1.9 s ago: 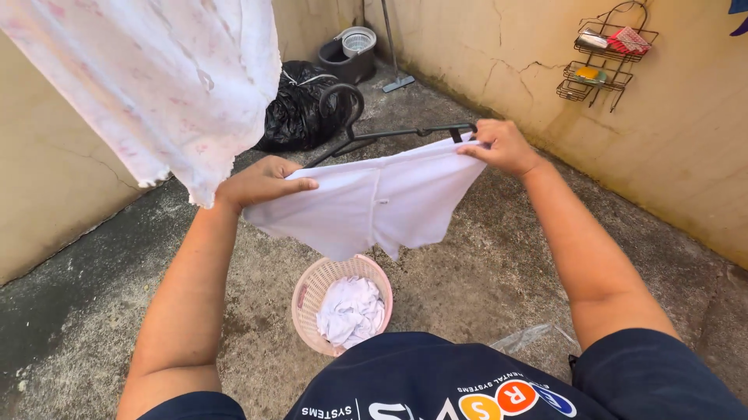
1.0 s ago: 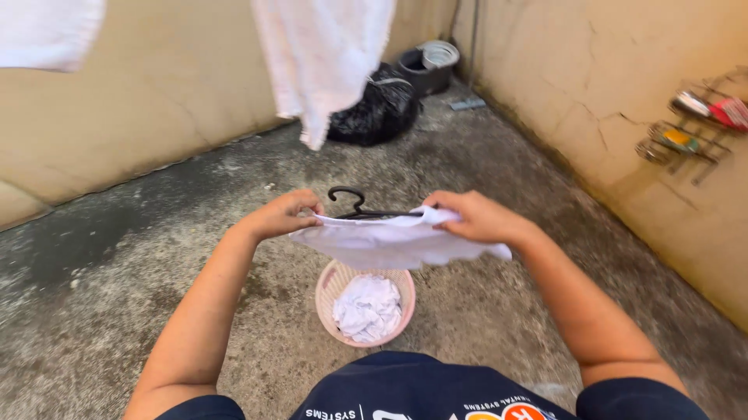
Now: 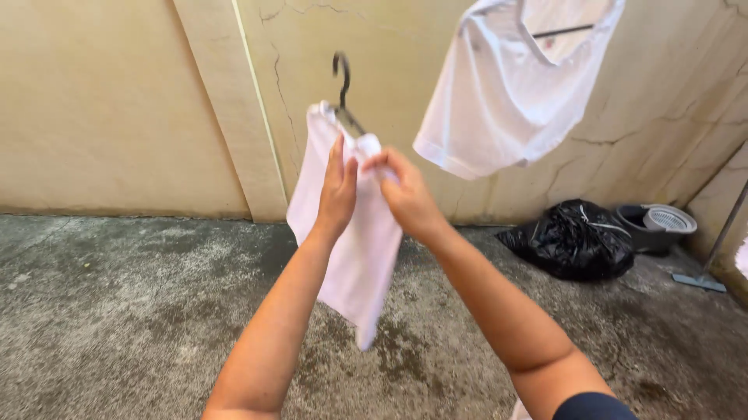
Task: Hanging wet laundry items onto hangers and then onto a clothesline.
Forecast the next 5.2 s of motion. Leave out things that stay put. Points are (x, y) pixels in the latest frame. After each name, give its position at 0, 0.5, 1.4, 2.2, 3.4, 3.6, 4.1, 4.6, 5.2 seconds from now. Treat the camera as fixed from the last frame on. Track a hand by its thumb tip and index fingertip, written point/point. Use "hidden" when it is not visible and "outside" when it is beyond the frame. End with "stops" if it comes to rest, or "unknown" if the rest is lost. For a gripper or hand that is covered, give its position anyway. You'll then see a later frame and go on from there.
plain white shorts: (356, 239) (324, 72) (285, 80) (369, 89) (363, 115) (363, 115) hidden hidden hidden
white T-shirt: (508, 99) (508, 99) (449, 133) (675, 94) (594, 171) stops
left hand: (353, 159)/(341, 135) (294, 23)/outside (338, 5)/outside (407, 6)/outside (442, 221)/(449, 208) (478, 266)/(486, 250) (563, 399)/(579, 388) outside outside
right hand: (385, 183)/(369, 171) outside (507, 33)/outside (609, 29)/(612, 20) (503, 284)/(517, 261) (537, 342)/(549, 320) outside/(584, 416) outside outside

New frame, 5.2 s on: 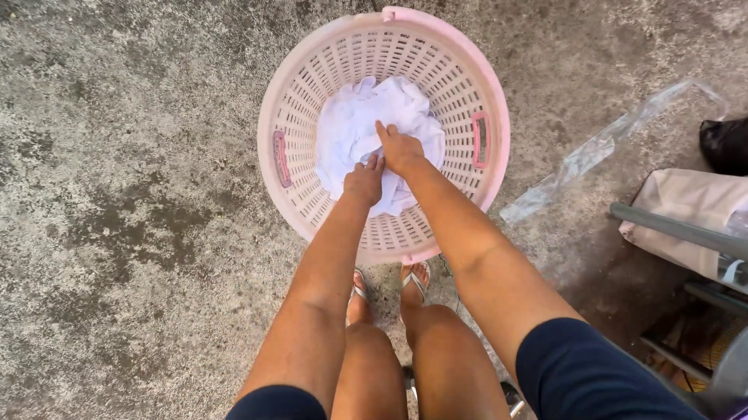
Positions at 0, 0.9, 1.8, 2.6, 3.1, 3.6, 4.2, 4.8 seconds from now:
white patterned tank top: (368, 140) (438, 126) hidden hidden hidden hidden hidden hidden
left hand: (373, 183)/(382, 156) (236, 47)/outside unknown
right hand: (389, 151)/(379, 127) (712, 139)/(707, 110) unknown

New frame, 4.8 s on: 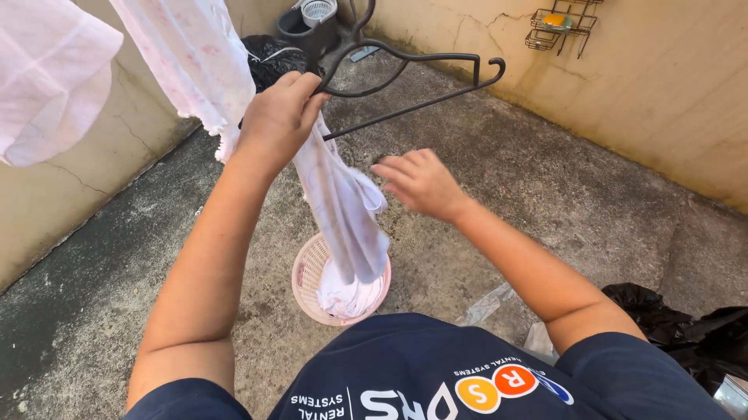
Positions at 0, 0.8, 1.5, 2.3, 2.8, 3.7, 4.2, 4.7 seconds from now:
white patterned tank top: (345, 210) (367, 176) (360, 219) (21, 363) outside outside outside hidden
black plastic hanger with loop: (368, 70) (342, 126) (328, 168) outside hidden outside hidden hidden
left hand: (330, 96)/(320, 88) (306, 140)/(300, 132) (304, 188)/(289, 184) outside unknown
right hand: (384, 192)/(377, 169) (431, 140)/(445, 131) (382, 165)/(389, 155) outside unknown

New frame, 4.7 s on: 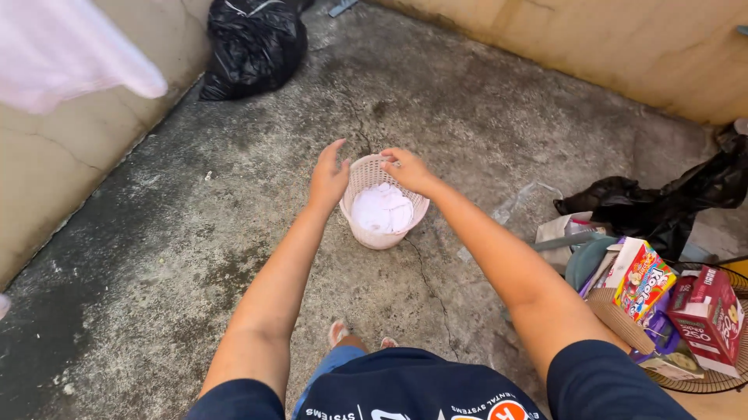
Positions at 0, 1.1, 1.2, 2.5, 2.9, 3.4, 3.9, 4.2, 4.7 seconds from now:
pale pink patterned shorts: (380, 210) (382, 218) (383, 217) (353, 113) (358, 151) (453, 164) (434, 140) (469, 116) (531, 29)
left hand: (348, 162)/(341, 141) (379, 232)/(378, 231) (381, 234)/(380, 229) (375, 90)/(381, 87) (368, 91)/(373, 83) (431, 136)/(433, 131) (421, 87)/(410, 88) (451, 68)/(438, 68) (488, 33)/(485, 26)
right hand: (381, 165)/(382, 152) (395, 226)/(388, 227) (393, 231)/(387, 231) (393, 145)/(393, 120) (371, 139)/(362, 129) (416, 95)/(416, 96) (496, 99)/(504, 100) (515, 53)/(523, 59) outside

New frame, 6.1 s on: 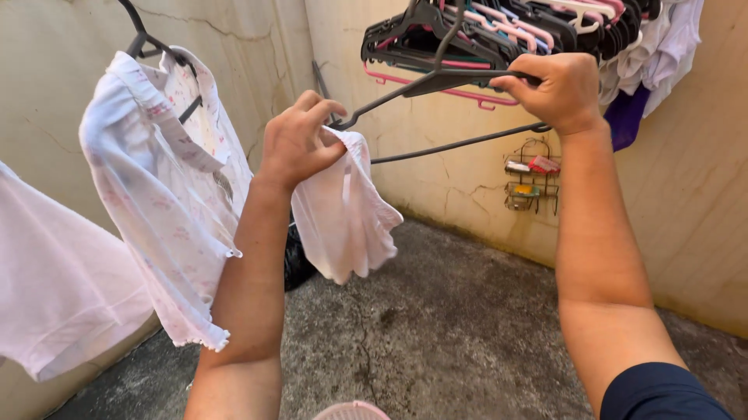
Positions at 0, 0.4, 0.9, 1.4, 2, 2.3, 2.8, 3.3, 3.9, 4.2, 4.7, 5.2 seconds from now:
pale pink patterned shorts: (345, 210) (325, 300) (312, 354) outside outside outside outside outside hidden hidden outside outside
dark gray plastic hanger: (442, 84) (419, 158) (332, 214) outside outside outside outside hidden hidden hidden hidden hidden
left hand: (340, 136)/(335, 106) (343, 210)/(351, 199) (288, 297)/(282, 300) outside outside outside outside unknown
right hand: (494, 84)/(516, 80) (464, 143)/(476, 135) (390, 359)/(363, 331) (333, 314)/(326, 304) outside outside outside unknown

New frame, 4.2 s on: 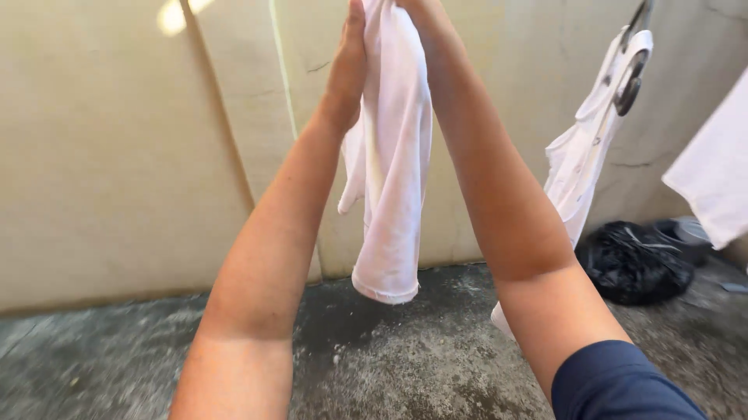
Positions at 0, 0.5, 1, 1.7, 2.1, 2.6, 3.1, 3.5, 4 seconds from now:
pale pink patterned shorts: (392, 152) (424, 143) (383, 160) (411, 209) (426, 235) hidden hidden hidden hidden
left hand: (351, 8)/outside (391, 22)/(408, 9) (390, 137)/(412, 127) (555, 305)/(562, 297) (690, 374)/(701, 378) outside outside outside outside
right hand: outside/(372, 6) outside/(414, 7) (400, 72)/(406, 70) (621, 372)/(627, 362) outside outside outside outside outside

